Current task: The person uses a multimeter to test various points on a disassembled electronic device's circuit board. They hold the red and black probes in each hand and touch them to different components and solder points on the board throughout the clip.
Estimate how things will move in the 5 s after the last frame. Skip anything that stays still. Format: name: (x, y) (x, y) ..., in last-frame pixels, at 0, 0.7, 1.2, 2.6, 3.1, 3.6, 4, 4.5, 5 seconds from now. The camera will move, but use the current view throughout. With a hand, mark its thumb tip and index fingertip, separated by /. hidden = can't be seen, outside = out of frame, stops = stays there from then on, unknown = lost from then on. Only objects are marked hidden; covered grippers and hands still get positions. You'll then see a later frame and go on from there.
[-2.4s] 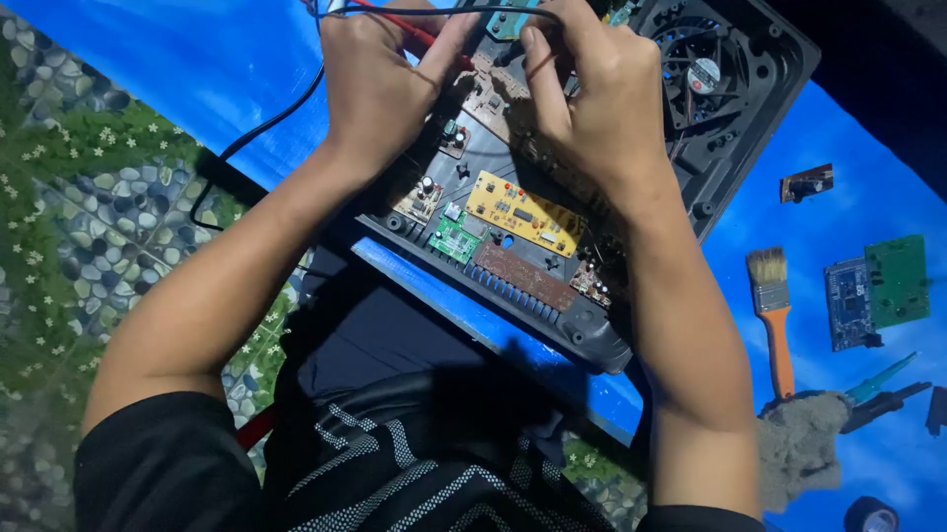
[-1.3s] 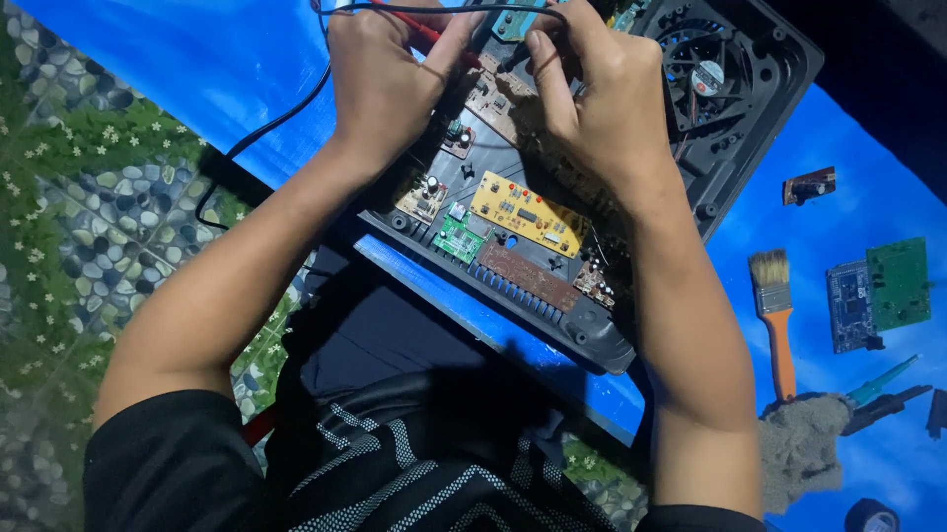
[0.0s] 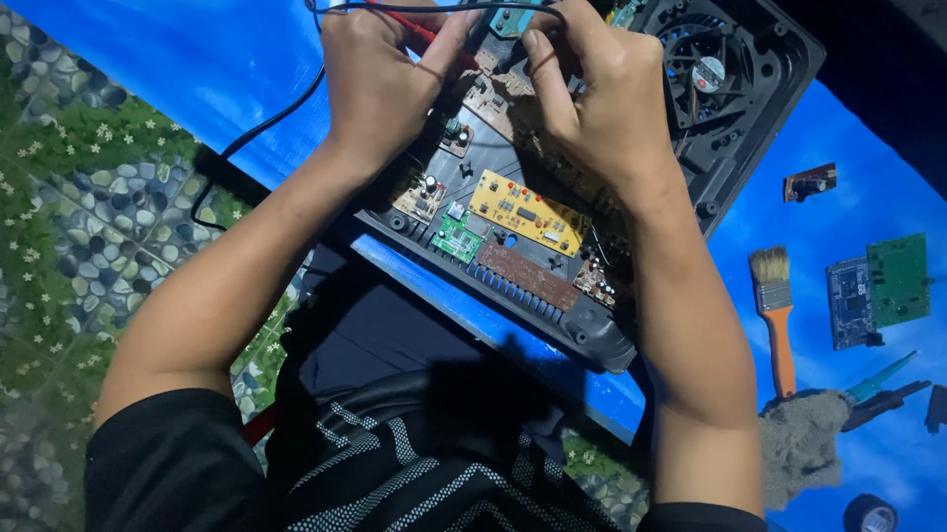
red multimeter probe: (426, 35) (425, 32) (421, 42) (425, 38) (424, 39) (434, 36) (465, 23) (456, 30) (455, 31)
black multimeter probe: (519, 49) (522, 48) (518, 63) (515, 65) (515, 66) (537, 43) stops
left hand: (469, 7)/(442, 51) (471, 6)/(455, 38) (450, 12)/(447, 40) (458, 13)/(453, 50) (458, 14)/(450, 48) (478, 11)/(472, 50) (510, 3)/(490, 37) (497, 6)/(475, 30) (496, 7)/(476, 34)
right hand: (534, 36)/(530, 4) (535, 33)/(535, 17) (534, 44)/(534, 39) (529, 43)/(527, 37) (529, 44)/(529, 39) (550, 17)/(552, 19) (554, 18)/(556, 19) stops

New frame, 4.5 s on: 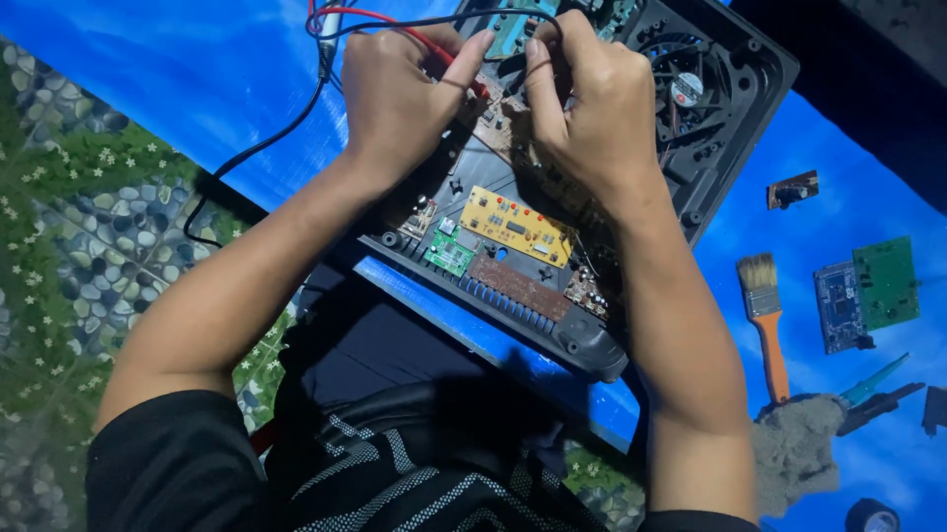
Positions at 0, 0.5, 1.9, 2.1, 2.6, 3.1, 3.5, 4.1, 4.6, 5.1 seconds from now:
red multimeter probe: (445, 58) (445, 59) (444, 56) (444, 56) (445, 43) (451, 33) (446, 44) (457, 32) (454, 33) (450, 37)
black multimeter probe: (524, 72) (524, 72) (523, 70) (525, 70) (528, 50) (532, 50) (535, 59) (542, 42) (533, 48) (529, 55)
left hand: (483, 36)/(464, 58) (483, 37)/(465, 61) (482, 32)/(463, 55) (482, 33)/(463, 55) (483, 21)/(470, 46) (493, 21)/(466, 60) (495, 30)/(466, 84) (492, 16)/(468, 61) (493, 19)/(472, 62) (483, 14)/(470, 59)
right hand: (538, 45)/(540, 49) (539, 41)/(540, 45) (536, 42)/(539, 41) (539, 40)/(542, 39) (541, 31)/(549, 35) (537, 29)/(546, 21) (535, 40)/(545, 39) (542, 27)/(553, 25) (538, 27)/(544, 23) (535, 32)/(540, 24)

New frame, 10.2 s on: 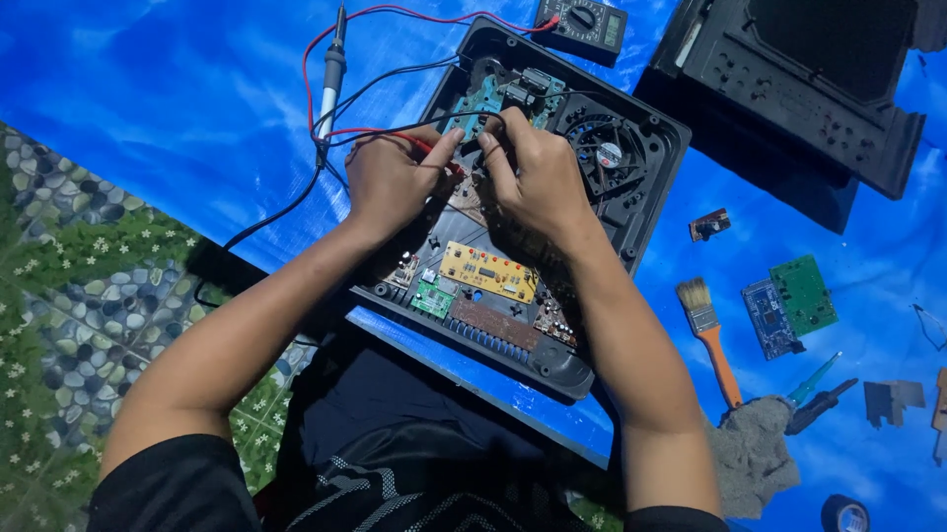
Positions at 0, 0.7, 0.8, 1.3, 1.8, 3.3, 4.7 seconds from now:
red multimeter probe: (426, 148) (427, 148) (427, 148) (428, 149) (427, 150) (431, 143) (412, 170)
black multimeter probe: (482, 154) (484, 154) (484, 155) (484, 155) (482, 156) (490, 131) (475, 169)
left hand: (455, 132)/(449, 162) (452, 131)/(446, 162) (453, 132)/(446, 162) (453, 134)/(446, 160) (452, 133)/(445, 163) (459, 129)/(449, 151) (442, 150)/(431, 176)
right hand: (487, 133)/(489, 137) (489, 135)/(493, 137) (489, 136)/(491, 138) (488, 135)/(490, 139) (488, 137)/(490, 139) (490, 134)/(493, 131) (479, 151)/(479, 148)

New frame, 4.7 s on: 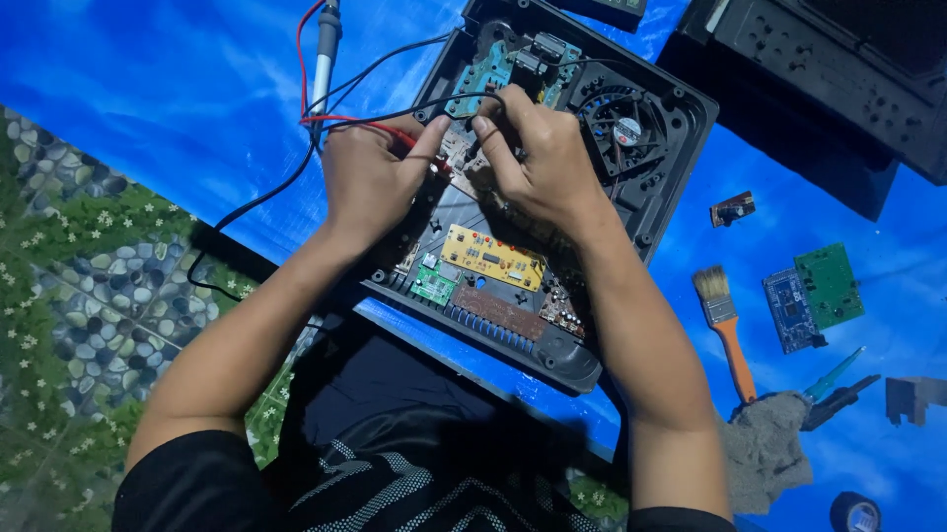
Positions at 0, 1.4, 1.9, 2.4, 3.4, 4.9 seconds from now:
red multimeter probe: (410, 143) (403, 142) (404, 146) (404, 146) (446, 171) (444, 168)
black multimeter probe: (478, 143) (470, 153) (468, 158) (467, 160) (512, 162) (505, 168)
left hand: (442, 121)/(430, 149) (432, 123)/(426, 151) (429, 124)/(421, 146) (430, 127)/(426, 152) (473, 154)/(465, 174) (471, 151)/(460, 164)
right hand: (482, 123)/(482, 119) (475, 137)/(476, 130) (470, 143)/(473, 135) (469, 144)/(472, 138) (513, 146)/(512, 143) (509, 155)/(512, 153)

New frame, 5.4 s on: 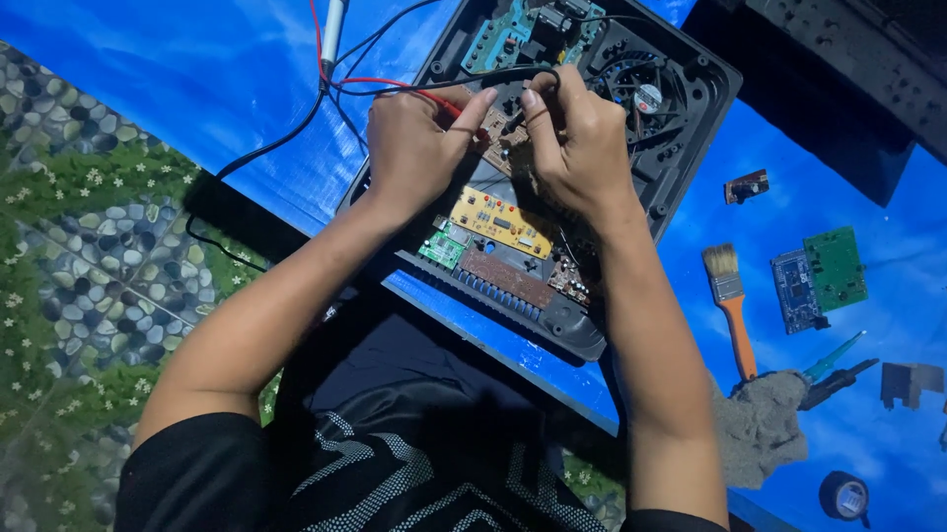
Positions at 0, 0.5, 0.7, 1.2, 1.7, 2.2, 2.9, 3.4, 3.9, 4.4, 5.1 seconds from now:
left hand: (489, 94)/(477, 113) (489, 93)/(477, 113) (491, 93)/(478, 113) (492, 96)/(480, 116) (489, 97)/(477, 117) (493, 101)/(483, 118) (491, 101)/(483, 120) (492, 103)/(486, 118) (492, 105)/(487, 122) stops

